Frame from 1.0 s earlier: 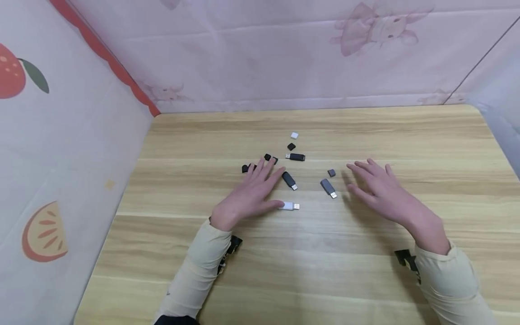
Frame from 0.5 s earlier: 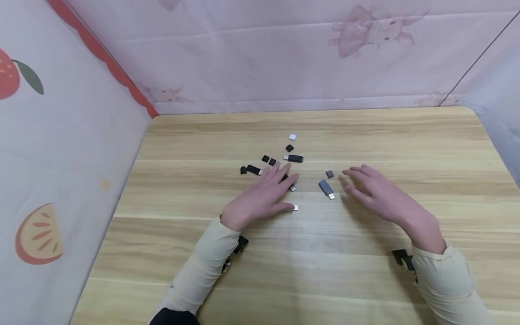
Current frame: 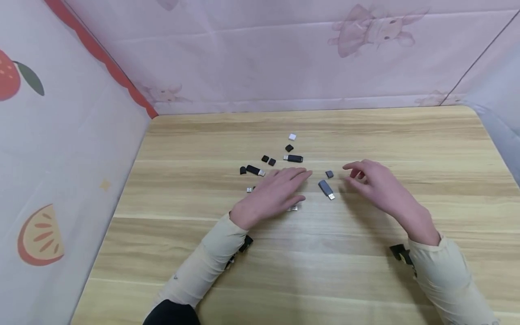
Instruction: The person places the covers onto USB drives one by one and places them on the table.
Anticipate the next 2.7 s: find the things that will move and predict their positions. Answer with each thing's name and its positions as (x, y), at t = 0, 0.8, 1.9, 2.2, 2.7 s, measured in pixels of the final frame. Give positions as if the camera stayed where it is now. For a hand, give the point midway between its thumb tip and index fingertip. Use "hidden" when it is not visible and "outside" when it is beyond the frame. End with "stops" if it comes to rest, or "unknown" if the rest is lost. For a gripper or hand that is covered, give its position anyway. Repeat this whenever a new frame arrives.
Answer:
left hand: (304, 184) (315, 189) (316, 191) (318, 195) (320, 196)
right hand: (339, 174) (329, 177) stops

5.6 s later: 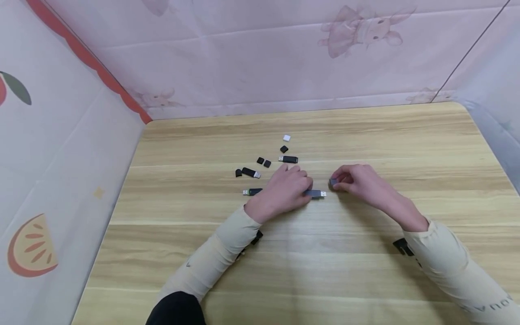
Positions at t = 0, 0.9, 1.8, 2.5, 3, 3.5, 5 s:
gray USB drive: (315, 193) (314, 193) (312, 196) (314, 201) (317, 202) stops
gray USB cap: (333, 182) (328, 193) (326, 196) (324, 201) (326, 201) stops
left hand: (304, 194) (303, 194) (305, 197) (305, 202) (307, 204) (310, 203) (285, 197)
right hand: (328, 184) (324, 196) (321, 199) stops

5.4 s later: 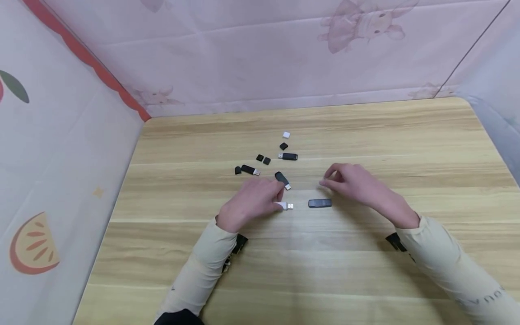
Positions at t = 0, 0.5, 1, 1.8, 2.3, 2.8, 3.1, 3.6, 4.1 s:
right hand: (318, 181) (309, 162) (298, 148) (286, 139) stops

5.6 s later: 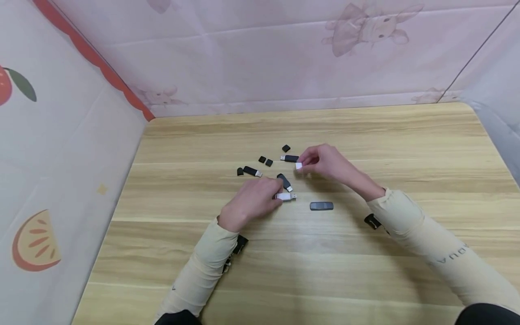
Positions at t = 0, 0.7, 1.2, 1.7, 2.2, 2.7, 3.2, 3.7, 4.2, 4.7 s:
white USB drive: (284, 197) (287, 187) (286, 187) (288, 188) (290, 189) (294, 189) (296, 189) (299, 188) (303, 188) (313, 191)
white USB cap: (299, 166) (304, 183) (302, 186) (300, 187) (300, 188) (304, 189) (306, 189) (308, 187) (313, 189) (322, 190)
left hand: (276, 198) (278, 190) (279, 189) (281, 191) (283, 192) (288, 193) (288, 192) (292, 191) (297, 191) (305, 193)
right hand: (294, 168) (301, 186) (299, 189) (297, 190) (297, 192) (301, 192) (301, 191) (305, 191) (309, 191) (319, 194)

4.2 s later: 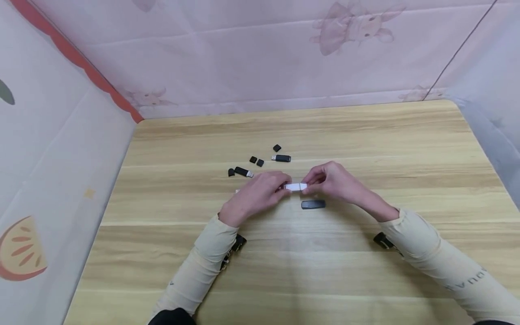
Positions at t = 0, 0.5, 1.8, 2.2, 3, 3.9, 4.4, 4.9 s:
white USB drive: (294, 187) (304, 190) (310, 192) stops
white USB cap: (304, 187) (313, 188) (319, 192) stops
left hand: (288, 190) (296, 192) (300, 193) (295, 185) (279, 182) (270, 179) (270, 182) (270, 188)
right hand: (300, 189) (310, 192) (316, 193) (314, 191) (314, 189) (310, 180) (304, 161) (296, 152)

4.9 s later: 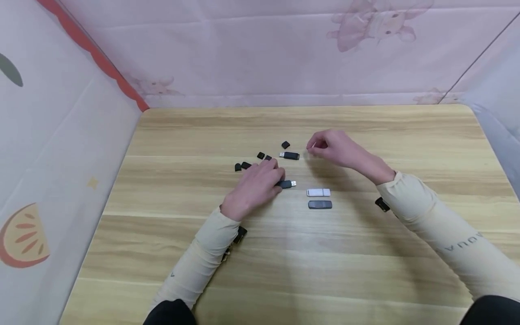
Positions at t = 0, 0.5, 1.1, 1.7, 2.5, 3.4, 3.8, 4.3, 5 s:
black USB cap: (285, 144) (285, 144) (285, 144) (285, 145) (287, 147) (287, 148) (288, 147) (297, 146) (307, 153)
right hand: (306, 150) (298, 146) (291, 143) (285, 145) (286, 147) (283, 149) (284, 147) (293, 148) (303, 155)

